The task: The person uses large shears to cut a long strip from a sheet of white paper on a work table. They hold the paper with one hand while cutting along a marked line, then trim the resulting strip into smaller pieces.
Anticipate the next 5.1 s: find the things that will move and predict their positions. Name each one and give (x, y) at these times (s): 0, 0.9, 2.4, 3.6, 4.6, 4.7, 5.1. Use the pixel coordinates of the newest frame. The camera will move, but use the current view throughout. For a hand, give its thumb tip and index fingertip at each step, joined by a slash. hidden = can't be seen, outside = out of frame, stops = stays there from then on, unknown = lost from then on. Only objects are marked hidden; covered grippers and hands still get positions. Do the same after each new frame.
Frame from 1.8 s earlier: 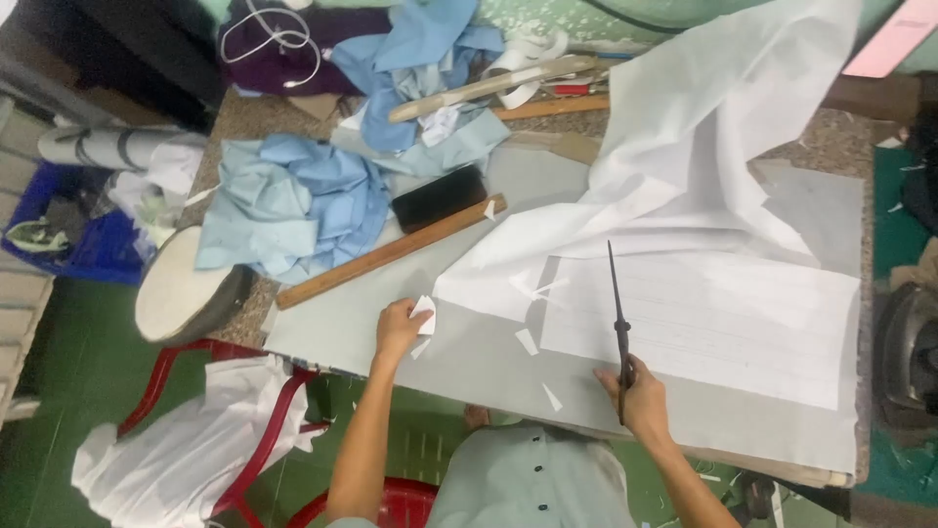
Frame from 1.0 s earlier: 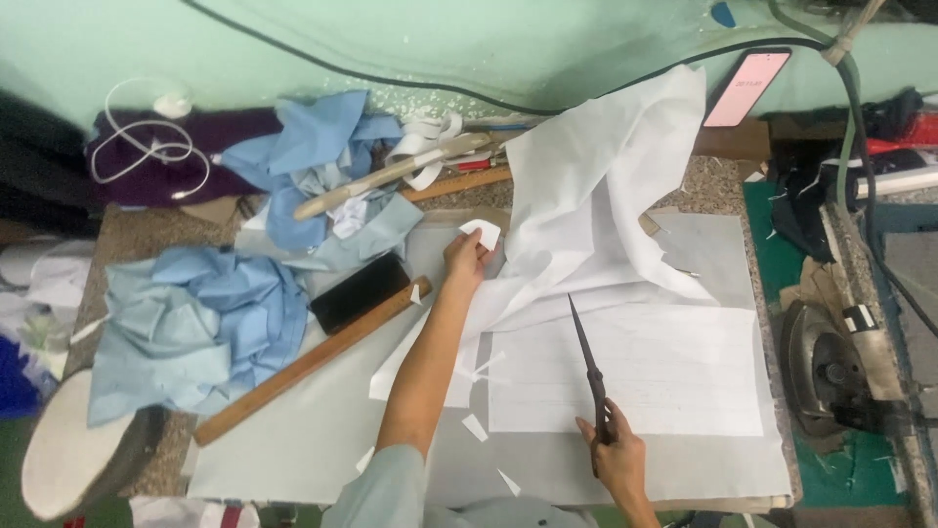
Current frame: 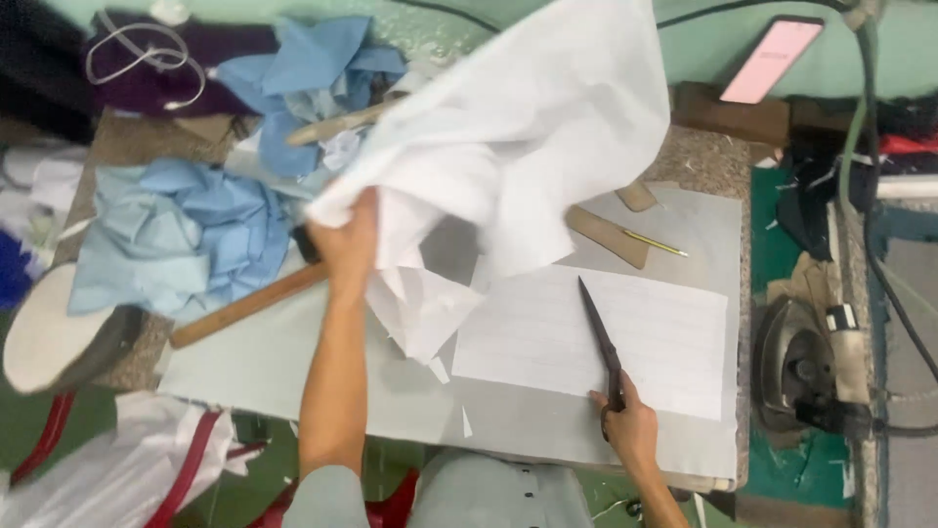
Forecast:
large black shears: (611, 359) (607, 332) (607, 332) (597, 321) (619, 383) (641, 413) (651, 445)
large white cloth: (498, 147) outside hidden hidden hidden hidden hidden
white paper sheet with pencil lines: (589, 340) (589, 340) (589, 340) (553, 329) (410, 331) (423, 340) (436, 341)
left hand: (366, 188)/(355, 173) outside (485, 467)/(475, 435) (491, 373)/(476, 333) (511, 404)/(468, 379) (524, 423)/(482, 395) (502, 419)/(466, 403)
right hand: (596, 394)/(621, 374) outside (577, 472)/(571, 452) (583, 366)/(608, 354) (653, 434)/(642, 420) (677, 457)/(674, 450) (689, 479)/(679, 467)

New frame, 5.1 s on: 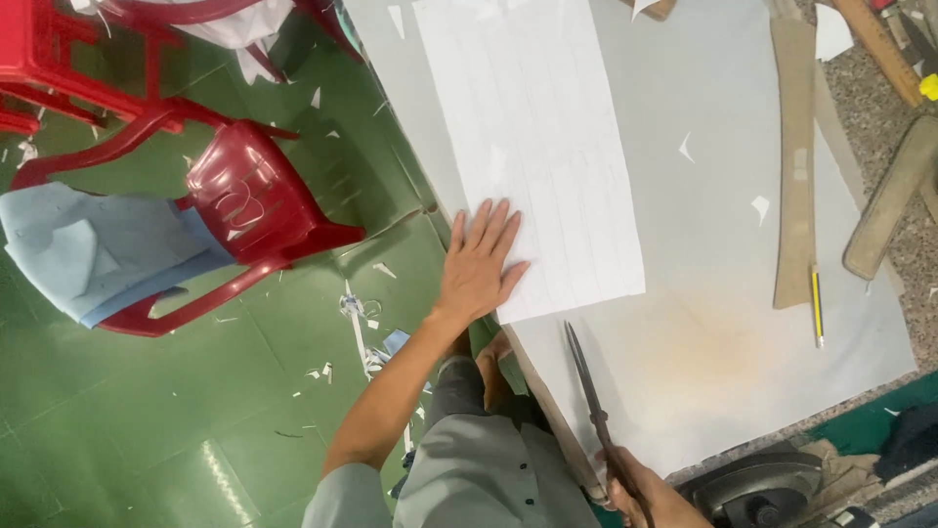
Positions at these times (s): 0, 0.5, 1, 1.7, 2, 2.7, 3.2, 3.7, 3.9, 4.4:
large black shears: (598, 418) (575, 376) (574, 329) (589, 373) (578, 370) (581, 363) (572, 331) (579, 334) (572, 296) (571, 284)
left hand: (528, 262)/(519, 213) (510, 179)/(495, 128) (482, 99)/(460, 49) (534, 215)/(520, 162) (540, 228)/(526, 183) (535, 222)/(523, 177) (534, 218)/(526, 175) (533, 216)/(524, 174) (528, 213)/(517, 171) (529, 213)/(517, 172)
right hand: (605, 472)/(589, 453) (581, 430)/(572, 414) (579, 377)/(569, 375) (597, 423)/(576, 416) (578, 419)/(567, 417) (576, 419)/(567, 409) (568, 377)/(566, 386) (581, 379)/(571, 380) (574, 339)/(563, 343) (565, 322)/(564, 342)

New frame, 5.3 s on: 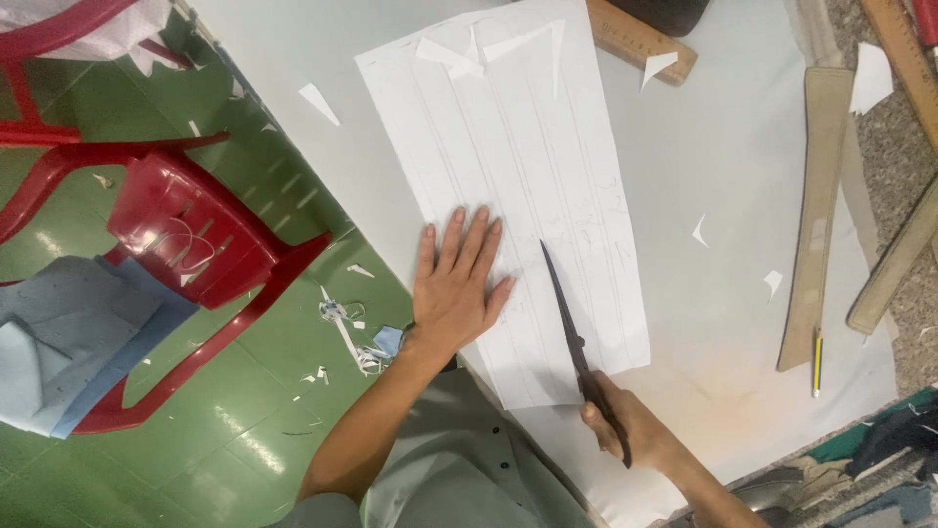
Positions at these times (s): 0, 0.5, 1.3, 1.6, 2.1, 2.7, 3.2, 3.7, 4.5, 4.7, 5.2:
large black shears: (575, 343) (559, 296) (562, 296) (552, 272) (545, 248) (533, 202) (525, 166) (526, 157) (576, 467) (548, 419) (539, 397)
white paper sheet with pencil lines: (513, 205) (513, 205) (513, 205) (513, 205) (513, 205) (513, 205) (513, 205) (513, 205) (460, 204) (454, 210) (454, 210)
tapered white paper scrap: (444, 56) (444, 56) outside outside stops
triangular white paper scrap: (469, 65) (469, 65) outside outside stops
left hand: (514, 275)/(500, 220) (510, 275)/(493, 219) (458, 65)/outside (479, 157)/(465, 94) (478, 156)/(473, 97) (473, 153)/(457, 86) (479, 164)/(461, 95) (481, 159)/(460, 93) (498, 316)/(480, 270) (497, 310)/(478, 261) (494, 307)/(476, 257)
right hand: (580, 408)/(584, 410) (567, 357)/(563, 360) (572, 355)/(566, 355) (561, 332)/(547, 329) (547, 306)/(543, 313) (536, 258)/(534, 267) (526, 209)/(526, 239) (518, 208)/(531, 233) outside/(566, 503) (553, 486)/(540, 463) (540, 465)/(530, 439)

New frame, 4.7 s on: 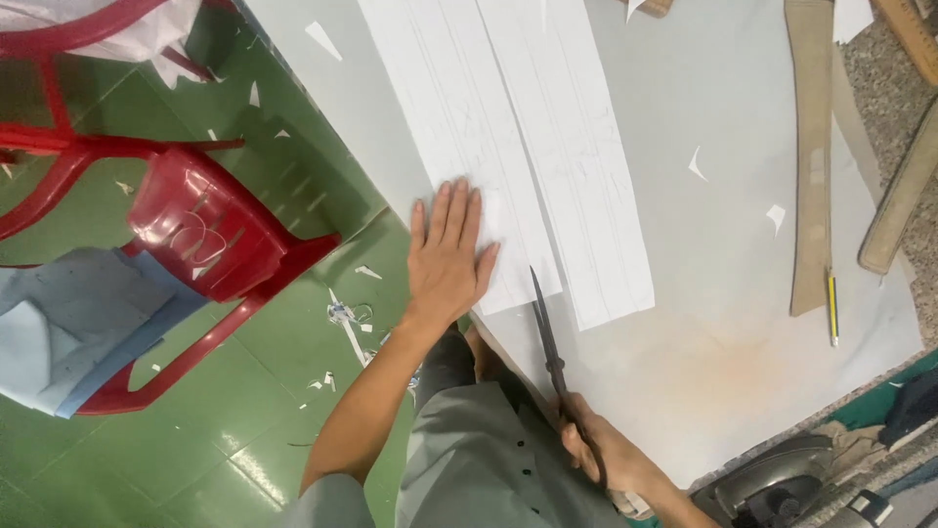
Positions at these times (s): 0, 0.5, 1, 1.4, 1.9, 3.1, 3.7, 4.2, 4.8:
large black shears: (554, 365) (544, 340) (549, 343) (540, 305) (539, 301) (541, 308) (528, 261) (514, 216) (516, 216)
left hand: (497, 241)/(477, 191) (494, 238)/(475, 188) (495, 238)/(476, 188) (492, 240)/(472, 188) (494, 237)/(472, 188) (475, 196)/(461, 145) (473, 197)/(454, 144) (443, 109)/(424, 48) (437, 78)/(428, 20)
right hand: (560, 427)/(547, 415) (545, 400)/(536, 390) (546, 395)/(547, 403) (540, 361)/(537, 361) (541, 356)/(540, 363) (540, 366)/(535, 363) (519, 312)/(527, 327) (505, 265)/(512, 273) (511, 264)/(520, 284)

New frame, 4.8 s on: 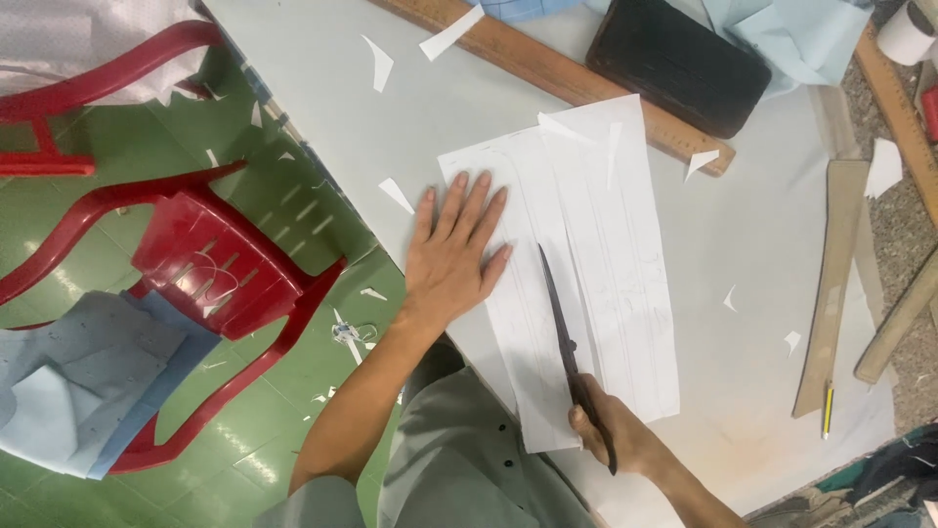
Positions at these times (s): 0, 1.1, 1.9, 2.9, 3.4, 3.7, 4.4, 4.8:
large black shears: (567, 348) (545, 250) (778, 314) (607, 410) (640, 419) (622, 524) (606, 505) (580, 478)
white paper sheet with pencil lines: (516, 293) (516, 293) (516, 247) (560, 411) (545, 278) (544, 304) (530, 295) (524, 296)
narrow white paper strip: hidden (562, 268) (748, 336) (766, 309) stops
left hand: (510, 244)/(504, 188) (513, 251)/(496, 186) (542, 334)/(581, 292) (555, 340)/(556, 333) (567, 331)/(555, 286) (567, 435)/(560, 390) (553, 438)/(557, 425) (551, 436)/(553, 422)
right hand: (569, 409)/(568, 409) (542, 300)/(547, 318) (727, 352)/(774, 359) (569, 482)/(589, 458) (625, 478)/(622, 455) outside outside outside/(560, 510)

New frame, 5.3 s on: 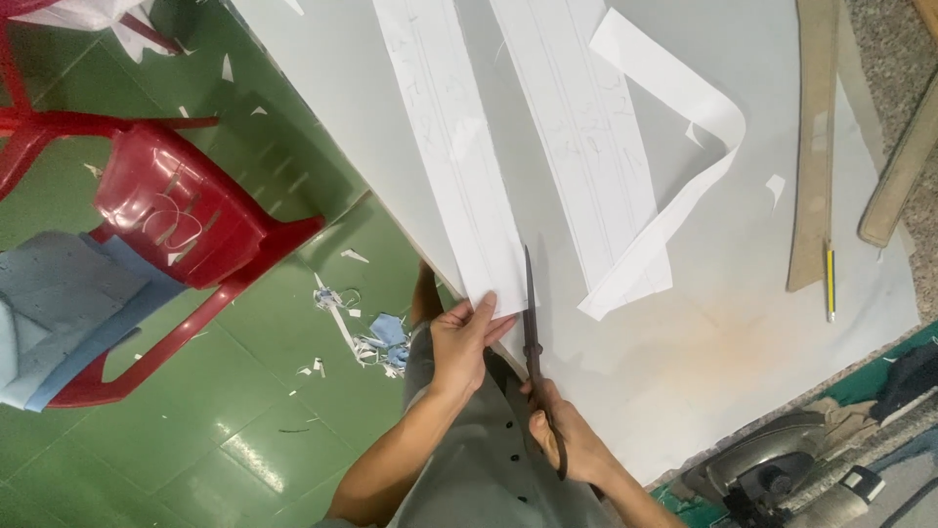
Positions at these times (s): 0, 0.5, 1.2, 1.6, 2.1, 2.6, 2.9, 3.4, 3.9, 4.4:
large black shears: (533, 351) (541, 350) (557, 353) (537, 313) (544, 338) (541, 331) (528, 295) (529, 294) (516, 255) (509, 226)
left hand: (491, 299)/(499, 292) (490, 299)/(498, 296) (493, 298)/(499, 295) (498, 320)/(477, 357) (486, 223)/(477, 168) (484, 223)/(474, 164) (484, 224)/(467, 163) (485, 221)/(469, 161) (482, 221)/(462, 162) (479, 217)/(458, 157)
right hand: (531, 410)/(518, 398) (544, 407)/(533, 402) (564, 419)/(557, 399) (542, 375)/(532, 370) (544, 400)/(537, 386) (541, 393)/(532, 385) (517, 352)/(524, 359) (522, 356)/(518, 349) (504, 309)/(510, 320) (498, 280)/(504, 298)

